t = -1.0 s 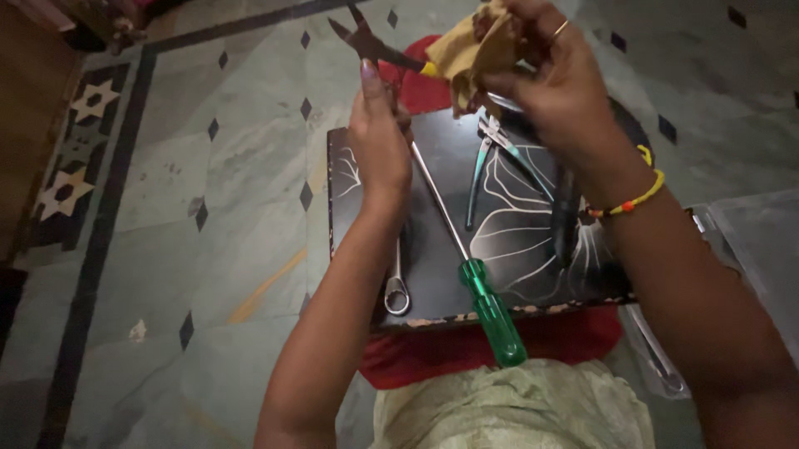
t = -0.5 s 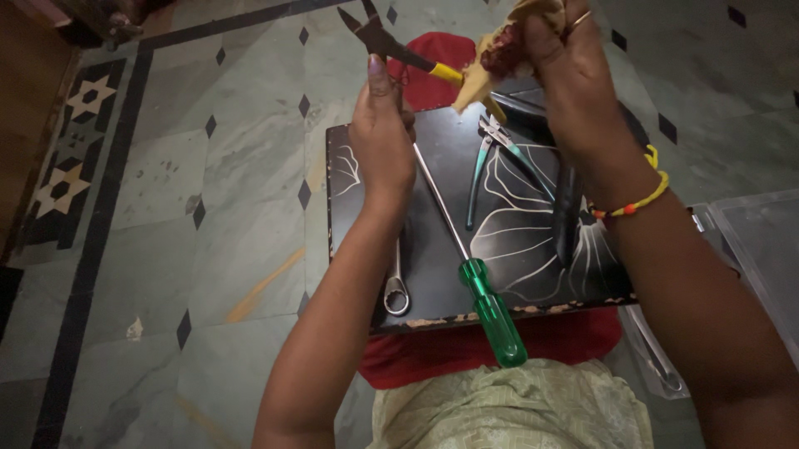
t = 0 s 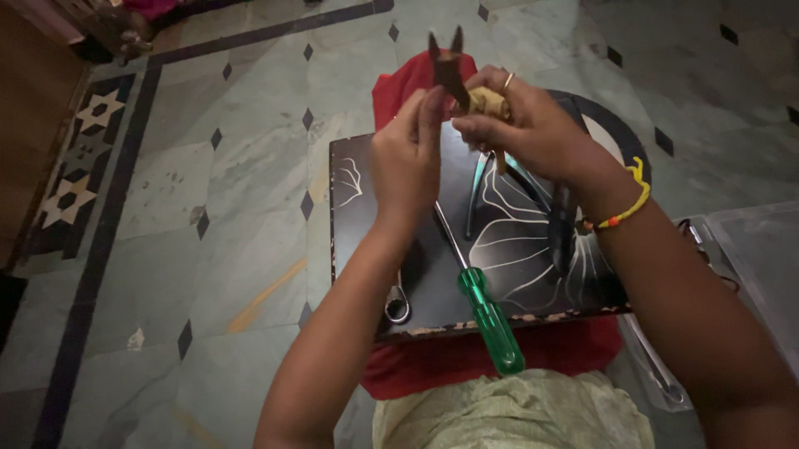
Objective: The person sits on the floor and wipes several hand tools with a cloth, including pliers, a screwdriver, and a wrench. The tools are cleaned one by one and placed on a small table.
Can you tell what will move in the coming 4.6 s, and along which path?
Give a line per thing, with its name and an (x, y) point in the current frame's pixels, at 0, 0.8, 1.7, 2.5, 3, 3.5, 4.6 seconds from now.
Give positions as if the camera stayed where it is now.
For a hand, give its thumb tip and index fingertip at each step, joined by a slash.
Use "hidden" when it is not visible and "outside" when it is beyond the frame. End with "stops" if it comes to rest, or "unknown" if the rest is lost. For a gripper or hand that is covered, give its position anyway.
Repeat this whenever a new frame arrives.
yellow-handled cutting pliers: (453, 85) (363, 61) (456, 84) (390, 62) (410, 97) (454, 109) (454, 92)
yellow cloth with maroon pattern: (487, 107) (480, 109) (487, 108) (490, 87) (469, 95) (504, 71) (499, 66)
left hand: (431, 95)/(439, 108) (353, 78)/(384, 92) (439, 92)/(437, 110) (370, 84)/(399, 108) (381, 90)/(418, 92) (446, 104)/(443, 89) (466, 102)/(456, 99)
right hand: (464, 127)/(461, 110) (460, 119)/(464, 120) (469, 119)/(466, 113) (477, 93)/(473, 94) (461, 98)/(462, 102) (494, 64)/(511, 51) (532, 35)/(514, 32)

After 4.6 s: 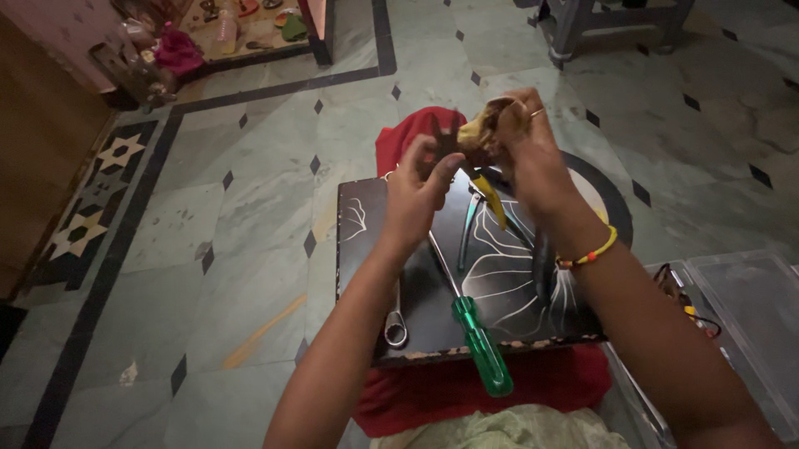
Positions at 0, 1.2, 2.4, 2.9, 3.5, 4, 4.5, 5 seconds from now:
yellow-handled cutting pliers: (449, 150) (420, 154) (440, 148) (435, 142) (429, 135) (432, 136) (453, 146) (440, 145)
yellow cloth with maroon pattern: (487, 131) (451, 155) (500, 141) (453, 168) (469, 148) (452, 174) (464, 192) (467, 196)
left hand: (460, 158)/(452, 155) (459, 167)/(451, 149) (459, 160)/(450, 141) (414, 150)/(430, 156) (433, 148)/(439, 136) (434, 147)/(438, 146) (456, 160)/(459, 149) (453, 153)/(454, 145)
right hand: (513, 109)/(499, 106) (469, 150)/(463, 148) (538, 98)/(535, 94) (476, 149)/(471, 147) (507, 122)/(516, 111) (452, 165)/(449, 148) (467, 152)/(464, 149) (466, 147)/(447, 140)

